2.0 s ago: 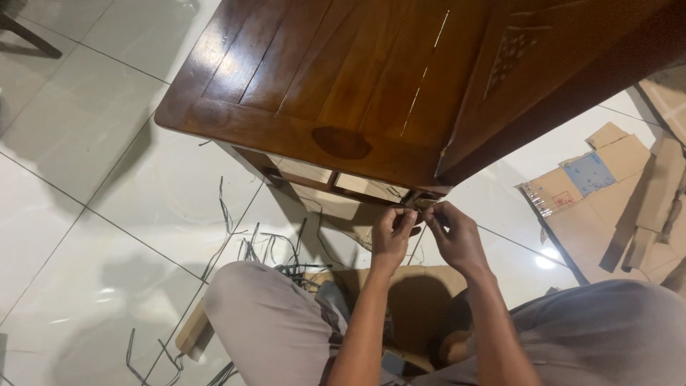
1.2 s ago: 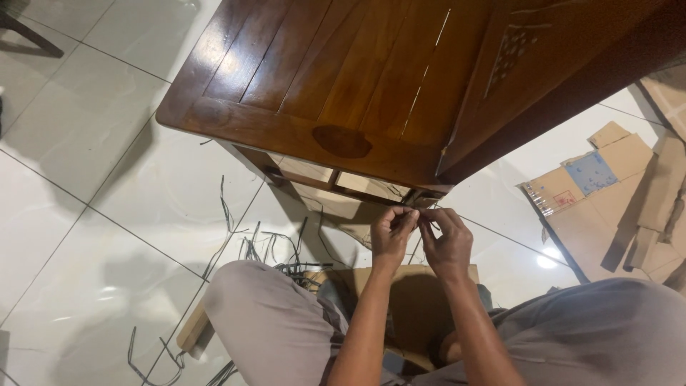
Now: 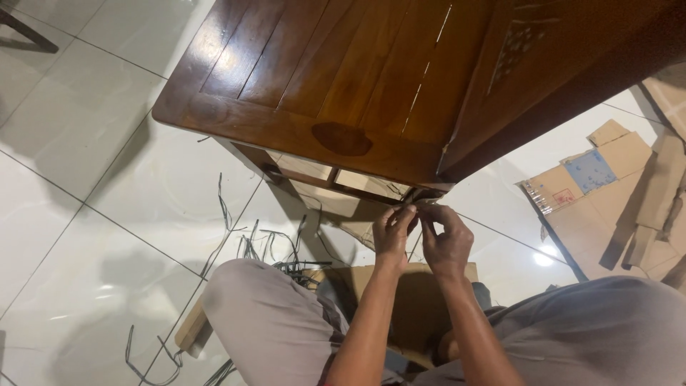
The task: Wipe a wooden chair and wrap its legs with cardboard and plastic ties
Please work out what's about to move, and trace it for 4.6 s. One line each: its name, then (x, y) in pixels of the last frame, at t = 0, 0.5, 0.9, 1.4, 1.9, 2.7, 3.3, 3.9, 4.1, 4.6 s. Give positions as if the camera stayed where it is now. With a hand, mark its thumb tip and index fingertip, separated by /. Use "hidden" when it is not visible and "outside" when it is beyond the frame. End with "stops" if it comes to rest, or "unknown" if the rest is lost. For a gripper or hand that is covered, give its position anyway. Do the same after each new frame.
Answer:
black plastic tie: (417, 206) (418, 204) (417, 205) (422, 203) (430, 198) (421, 197) (424, 200) (425, 206) (425, 206) (424, 201)
left hand: (412, 210)/(409, 208) (411, 208)/(407, 206) (414, 207)/(411, 205) (408, 200)/(407, 206) (406, 197)/(402, 204) (399, 202)/(399, 200) (402, 197)/(397, 201) (405, 207)/(406, 209) (414, 208)/(414, 212) (402, 204)/(406, 205)
right hand: (420, 215)/(422, 213) (421, 212)/(416, 213) (419, 217)/(415, 217) (431, 212)/(430, 213) (443, 205)/(443, 200) (427, 201)/(433, 192) (432, 208)/(433, 205) (436, 200)/(440, 202) stops

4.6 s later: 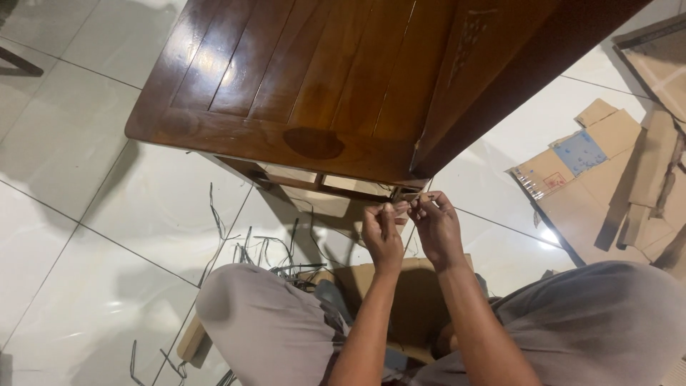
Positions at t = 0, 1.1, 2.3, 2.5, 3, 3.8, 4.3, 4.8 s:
left hand: (387, 205)/(391, 206) (387, 203)/(390, 203) (397, 204)/(399, 208) (402, 208)/(402, 210) stops
right hand: (421, 200)/(426, 197) (422, 198)/(426, 193) (421, 206)/(419, 209) (417, 208)/(414, 205) (407, 212)/(407, 208) (412, 210)/(410, 207) (415, 210)/(421, 208) (415, 209)/(412, 205)

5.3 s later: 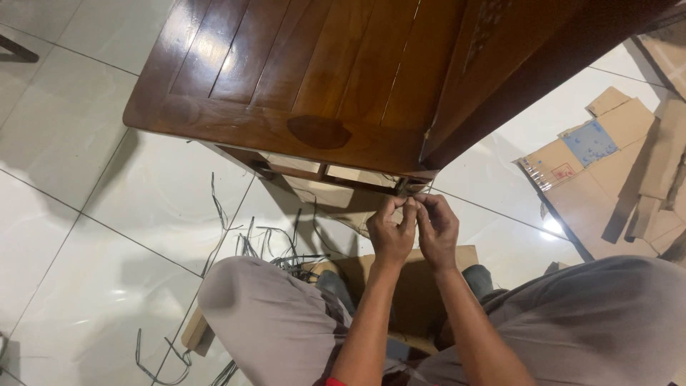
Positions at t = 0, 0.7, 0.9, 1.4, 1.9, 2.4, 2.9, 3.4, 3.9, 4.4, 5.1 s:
left hand: (411, 201)/(411, 205) (408, 205)/(412, 197) (408, 205)/(413, 196) (411, 199)/(412, 194) (411, 199)/(413, 195) (408, 198)/(410, 196) (404, 197)/(406, 198) (409, 195)/(405, 196) (407, 193)/(404, 194) (407, 194)/(404, 193) (390, 202)/(386, 201)
right hand: (417, 204)/(413, 199) (418, 202)/(415, 199) (419, 203)/(416, 200) (419, 202)/(417, 199) (419, 203)/(418, 200) (421, 203)/(420, 201) (433, 198)/(427, 201) (427, 200)/(424, 199) (424, 200)/(422, 206) (429, 202)/(427, 208) (430, 202)/(425, 199)

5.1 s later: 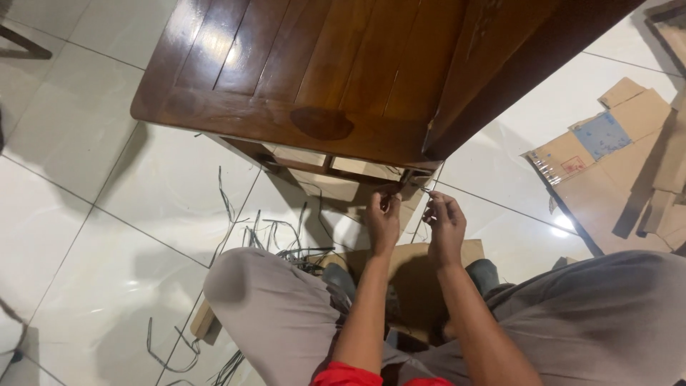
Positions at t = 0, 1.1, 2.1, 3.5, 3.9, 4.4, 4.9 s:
black plastic tie: hidden (316, 244) (422, 231) (413, 163) (407, 174) (397, 188) (397, 186)
left hand: (397, 198)/(393, 197) (336, 236)/(321, 233) (403, 248)/(409, 242) (388, 171)/(392, 170) (383, 187)/(378, 185) (385, 187)/(384, 190) (394, 186)/(391, 189)
right hand: (437, 198)/(432, 194) (388, 221)/(385, 219) (429, 203)/(421, 208) (421, 158)/(422, 165) (426, 167)/(424, 173) (408, 190)/(404, 188) (403, 194)/(402, 193)

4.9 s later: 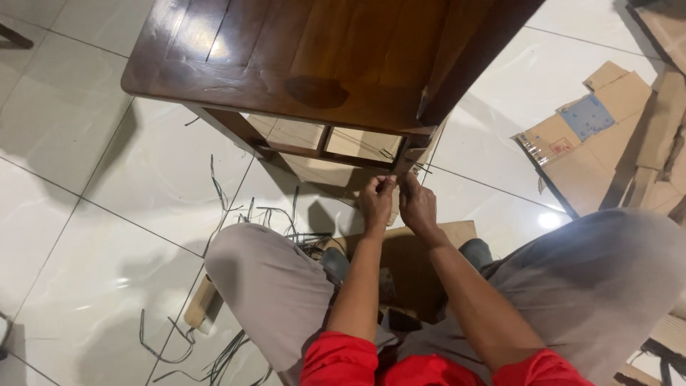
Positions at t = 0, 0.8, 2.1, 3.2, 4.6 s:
right hand: (403, 187)/(402, 185) (394, 200)/(395, 203) (402, 183)/(403, 186) (403, 184)/(405, 186) (404, 180)/(406, 181)

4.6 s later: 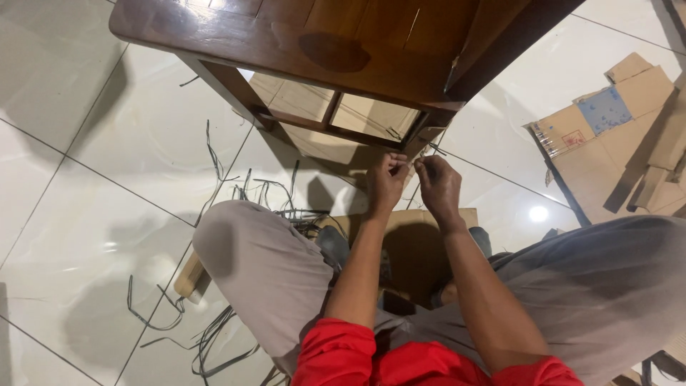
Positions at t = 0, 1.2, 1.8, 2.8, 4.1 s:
black plastic tie: (413, 163) (417, 156) (417, 158) (421, 151) (411, 155)
left hand: (408, 167)/(404, 163) (400, 153)/(399, 158) (395, 153)/(392, 156) (389, 153)/(387, 152) (403, 152)/(408, 160)
right hand: (418, 163)/(419, 164) (437, 154)/(434, 154) (443, 150)/(441, 154) (441, 148)/(439, 154) (414, 163)/(414, 157)

